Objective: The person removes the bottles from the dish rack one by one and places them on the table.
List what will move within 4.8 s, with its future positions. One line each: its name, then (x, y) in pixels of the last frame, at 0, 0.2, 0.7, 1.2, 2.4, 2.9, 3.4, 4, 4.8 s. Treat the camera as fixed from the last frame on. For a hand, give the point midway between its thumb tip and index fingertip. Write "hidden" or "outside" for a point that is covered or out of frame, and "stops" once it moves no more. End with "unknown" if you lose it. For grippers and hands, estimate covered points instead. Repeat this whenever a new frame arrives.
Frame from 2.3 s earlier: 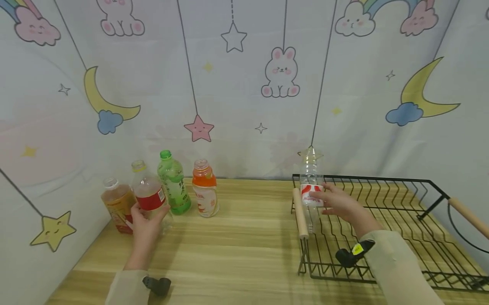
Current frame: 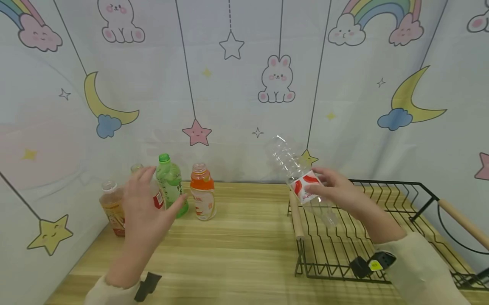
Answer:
clear water bottle with red and white label: (303, 182) (300, 186) (295, 194) (289, 205) (277, 227) (275, 232) (274, 235) (273, 235) (265, 228)
left hand: (168, 182) (183, 185) (208, 192) (228, 201) (258, 224) (261, 231) (262, 233) (262, 232) (254, 226)
right hand: (302, 176) (299, 179) (292, 188) (285, 198) (272, 218) (269, 222) (267, 225) (267, 224) (272, 213)

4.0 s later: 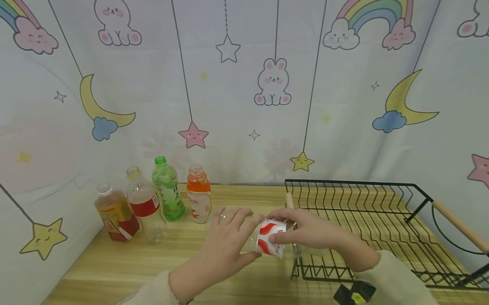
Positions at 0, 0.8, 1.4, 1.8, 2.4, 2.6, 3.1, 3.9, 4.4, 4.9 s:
clear water bottle with red and white label: (270, 236) (261, 230) (237, 213) (225, 208) (209, 202) (207, 201) (202, 201) (194, 206) (191, 207) (188, 209)
left hand: (258, 234) (251, 228) (228, 215) (217, 210) (204, 206) (201, 205) (198, 205) (189, 207) (187, 210) (186, 211)
right hand: (263, 225) (268, 215) (292, 202) (299, 212) (301, 232) (300, 237) (296, 251) (294, 264) stops

